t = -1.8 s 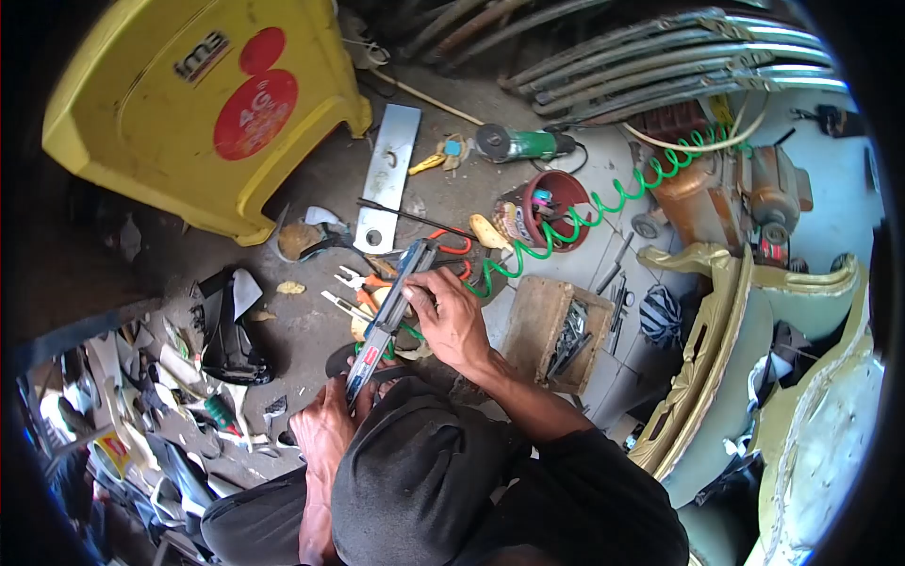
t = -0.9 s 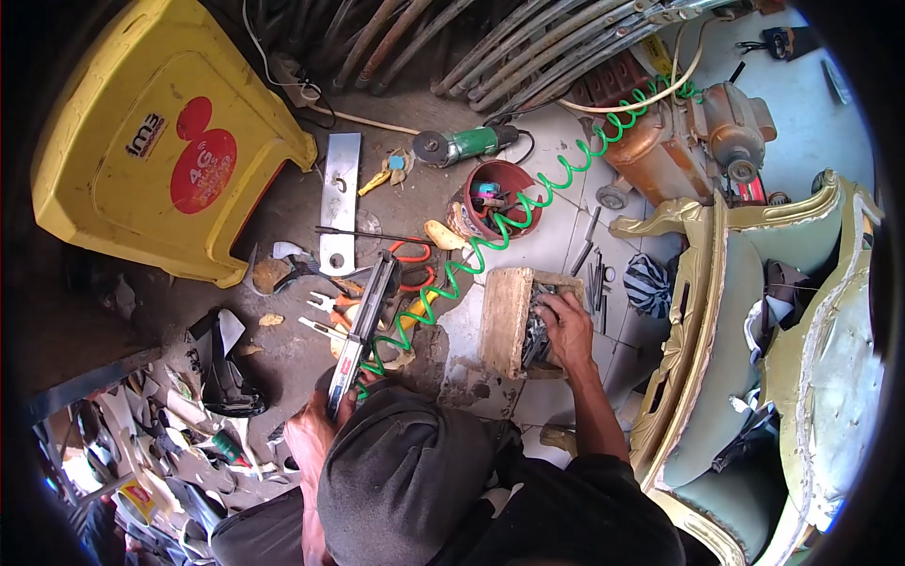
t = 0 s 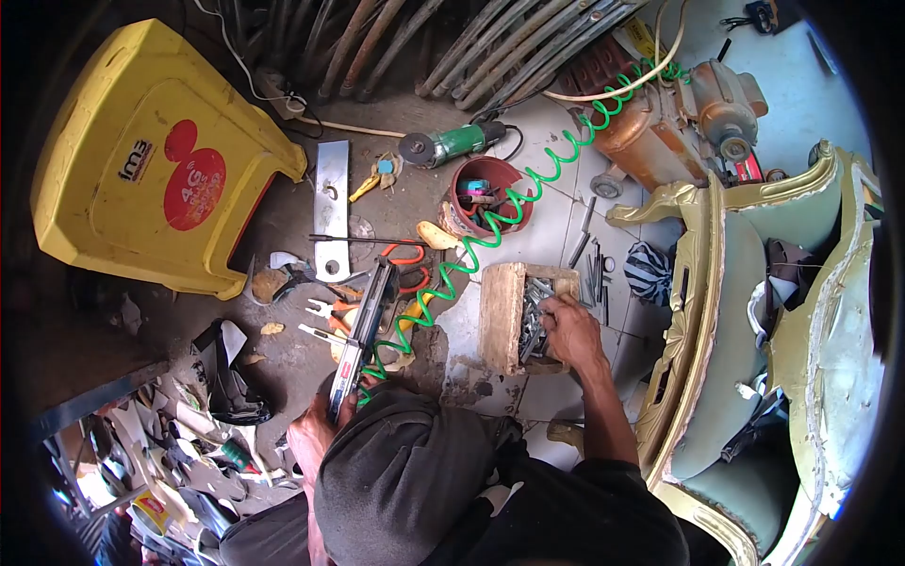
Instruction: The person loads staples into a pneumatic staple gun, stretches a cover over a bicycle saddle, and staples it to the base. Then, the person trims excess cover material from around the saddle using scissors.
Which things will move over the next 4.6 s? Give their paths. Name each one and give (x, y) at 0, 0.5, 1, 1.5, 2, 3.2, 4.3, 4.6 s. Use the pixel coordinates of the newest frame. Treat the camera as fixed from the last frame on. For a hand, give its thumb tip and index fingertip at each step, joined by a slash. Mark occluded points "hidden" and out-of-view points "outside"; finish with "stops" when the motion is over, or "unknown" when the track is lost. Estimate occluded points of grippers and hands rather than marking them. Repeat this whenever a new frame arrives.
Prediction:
right hand: (547, 321)/(545, 314) (543, 335)/(546, 323) (538, 312)/(553, 289) (549, 337)/(551, 328) (547, 305)/(549, 295) (535, 287)/(539, 287) (568, 280)/(565, 277) (534, 224)/(532, 227)

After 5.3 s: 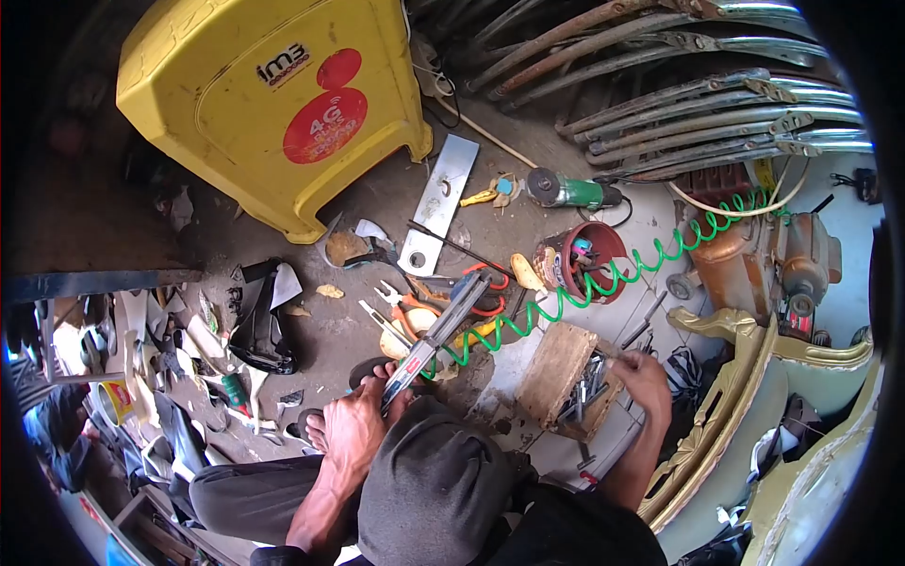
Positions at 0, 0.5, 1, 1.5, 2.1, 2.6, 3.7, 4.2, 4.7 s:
blue pneumatic staple gun: (437, 337) (418, 335) (420, 320) (405, 305) (388, 329) (396, 315) (429, 275) (405, 290) (405, 290)
bicycle saddle with black checker-edged cover: (263, 317) (263, 317) (263, 317) (263, 317) (263, 317) (263, 317) (252, 331) (191, 381) (174, 517)
strip of staples: (609, 350) (450, 296) hidden hidden hidden hidden hidden hidden hidden
left hand: (405, 394)/(380, 395) (402, 390)/(371, 383) (398, 385)/(369, 384) (387, 387)/(367, 390) (379, 398)/(356, 388) (378, 394)/(354, 397) (261, 353)/(254, 346) (139, 435)/(140, 415) (143, 545)/(115, 534)
right hand: (613, 366)/(618, 360) (451, 299)/(458, 278) (473, 302)/(484, 277) (483, 236)/(431, 237) (443, 270)/(450, 253) (452, 277)/(428, 296) (443, 290)/(449, 252) (213, 340)/(185, 308) (153, 512)/(159, 485)

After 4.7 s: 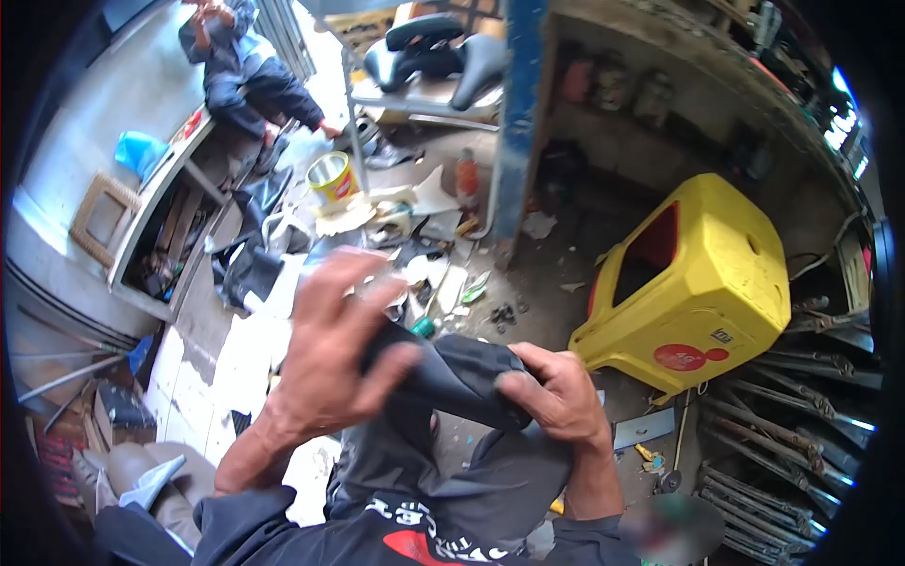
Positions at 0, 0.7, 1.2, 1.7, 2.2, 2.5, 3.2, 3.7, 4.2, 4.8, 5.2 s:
blue pneumatic staple gun: (596, 451) (596, 451) (596, 451) (596, 451) (596, 451) (596, 451) (596, 451) (596, 451) (596, 451) (589, 458) (605, 470)
bicycle saddle with black checker-edged cover: (450, 376) (415, 409) (424, 411) (431, 410) (422, 362) (440, 351) (453, 361) (465, 361) (465, 369) (472, 381) (472, 398)
left hand: (406, 339)/(397, 286) (423, 434)/(428, 399) (436, 430)/(451, 402) (444, 421)/(451, 399) (424, 364)/(441, 344) (438, 369)/(447, 361) (464, 381)/(443, 366) (458, 406)/(467, 387) (458, 433)/(470, 413) (460, 439)/(472, 419) (472, 437)/(480, 418)
right hand: (504, 377)/(493, 361) (444, 445)/(453, 427) (466, 436)/(466, 413) (475, 424)/(475, 399) (479, 362)/(466, 336) (487, 374)/(478, 351) (490, 354)/(495, 370) (484, 374)/(494, 390) (587, 420)/(588, 416) (577, 475)/(602, 466) (599, 473)/(593, 478)

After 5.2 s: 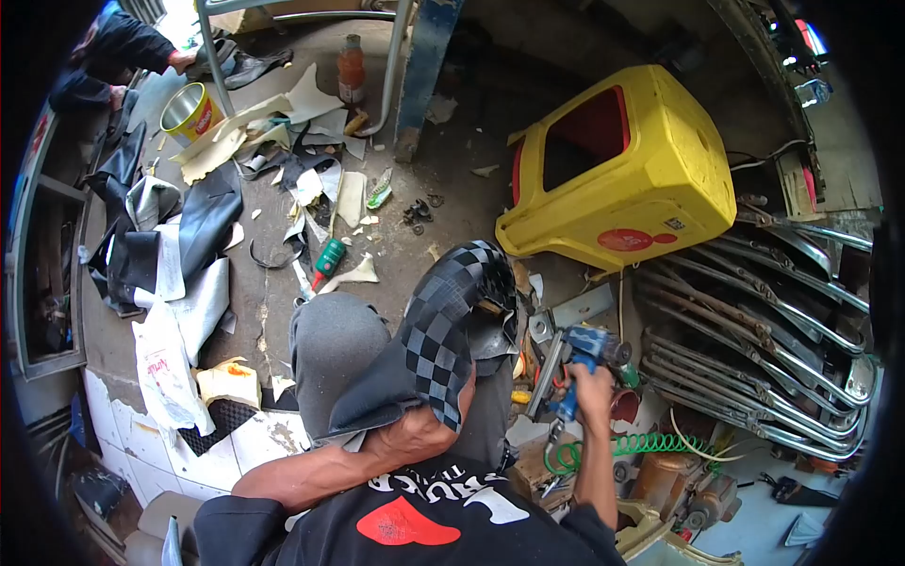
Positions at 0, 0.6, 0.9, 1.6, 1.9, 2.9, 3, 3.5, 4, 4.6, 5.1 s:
blue pneumatic staple gun: (577, 364) (548, 414) (542, 412) (523, 384) (546, 434) stops
bicycle saddle with black checker-edged cover: (441, 337) (439, 356) (442, 363) (436, 317) (469, 347) (356, 298) (352, 293) (362, 292) (362, 347) (418, 392) (452, 385)
green coiled air hose: (643, 444) (652, 461) (653, 467) (632, 460) (657, 467) stops
left hand: (461, 385)/(467, 364) (461, 414)/(474, 386) (444, 398)/(463, 368) (457, 396)/(467, 376) (445, 401)/(432, 366) (265, 229)/(293, 204) (252, 232)/(283, 209) (271, 216)/(311, 203) (310, 226)/(344, 249) (430, 368)/(411, 353) (484, 416)/(475, 394)
right hand: (572, 367)/(567, 373) (530, 454)/(537, 450) (531, 450)/(541, 452) (517, 400)/(535, 385) (576, 365)/(598, 337) (518, 232)/(452, 191) (588, 201)/(471, 164) (568, 211)/(461, 187) (372, 328)/(407, 241) (458, 392)/(472, 340) (520, 440)/(507, 418)

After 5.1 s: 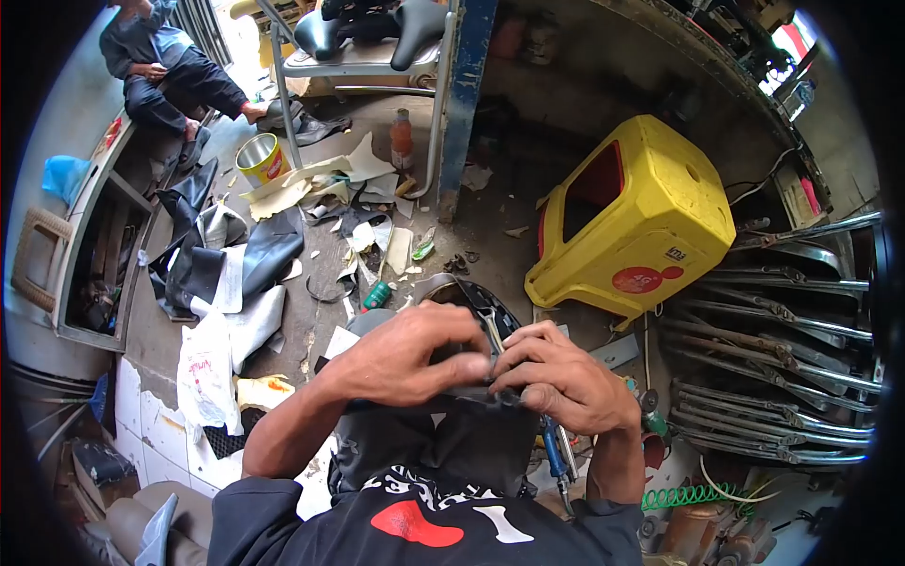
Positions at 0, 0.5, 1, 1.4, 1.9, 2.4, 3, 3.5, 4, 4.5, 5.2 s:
blue pneumatic staple gun: (556, 450) (556, 450) (556, 450) (556, 450) (556, 450) (542, 429) (568, 419) (523, 424) (527, 431) (534, 413) (521, 416)
bicycle saddle with black checker-edged cover: (460, 347) (463, 360) (457, 338) (465, 339) (463, 354) (424, 371) (429, 379) (434, 386) (433, 385) (428, 381) (426, 370)
green coiled air hose: (690, 495) (690, 495) (690, 495) (690, 495) (690, 495) (690, 495) (667, 457) (679, 422) (665, 444) (667, 454) (664, 460)
left hand: (482, 370)/(479, 360) (500, 418)/(494, 358) (507, 400)/(510, 371) (507, 405)/(505, 380) (470, 433)/(495, 404) (448, 410)/(467, 378) (432, 410)/(457, 381) (438, 412)/(466, 387) (441, 415)/(470, 393) (423, 412)/(455, 390) (430, 418)/(443, 405)
right hand: (514, 400)/(505, 385) (509, 354)/(504, 351) (511, 366)/(509, 358) (513, 403)/(523, 373) (519, 414)/(517, 396) (539, 423)/(556, 414) (551, 429)/(565, 398) (548, 436)/(530, 389) (541, 445)/(526, 394) (527, 435)/(526, 406) (525, 440)/(532, 432)

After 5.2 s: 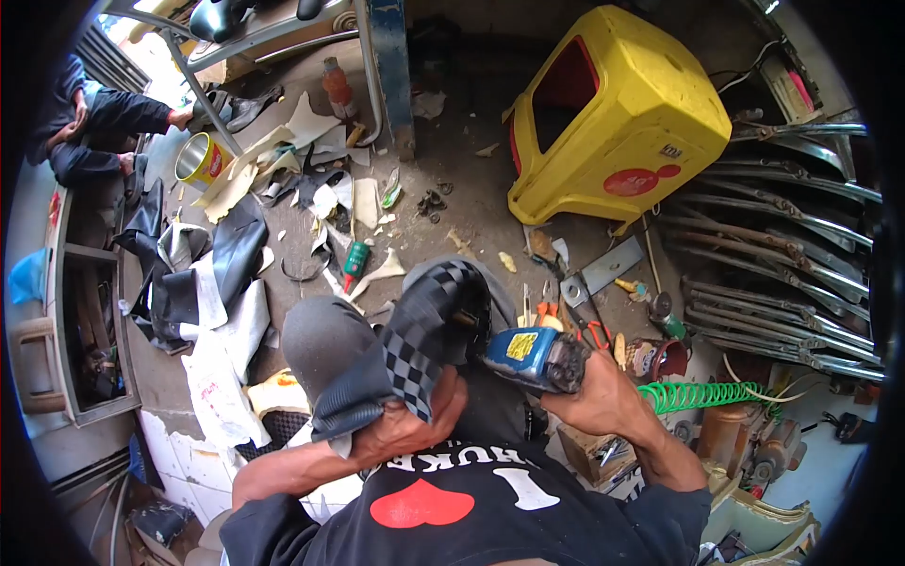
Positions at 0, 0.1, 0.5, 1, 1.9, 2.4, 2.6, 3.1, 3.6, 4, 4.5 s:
blue pneumatic staple gun: (536, 359) (539, 358) (555, 380) (539, 373) (556, 363) hidden hidden hidden hidden hidden hidden
bicycle saddle with black checker-edged cover: (420, 340) (418, 328) (430, 334) (432, 370) (417, 290) (399, 255) (356, 291) (369, 314) (372, 323) stops
green coiled air hose: (697, 395) (696, 398) (692, 409) (694, 420) (711, 447) (711, 447) (711, 447) (711, 447) (711, 447) (711, 447) hidden
left hand: (439, 391)/(449, 375) (449, 384)/(436, 387) (458, 385)/(446, 386) (454, 378)/(448, 374) (428, 394)/(421, 353) (281, 338)/(289, 256) (345, 329)/(300, 250) (380, 314)/(362, 272) (381, 362)/(367, 310) (333, 327)/(315, 331) (363, 335)/(365, 303)
right hand: (546, 394)/(551, 381) (548, 398)/(552, 386) (552, 426)/(547, 378) (550, 415)/(550, 393) (559, 359)/(574, 339) (437, 281)/(466, 167) (377, 344)/(407, 201) (376, 300)/(379, 276) (382, 334)/(385, 315) (400, 362)/(390, 340) (391, 342)/(369, 323)

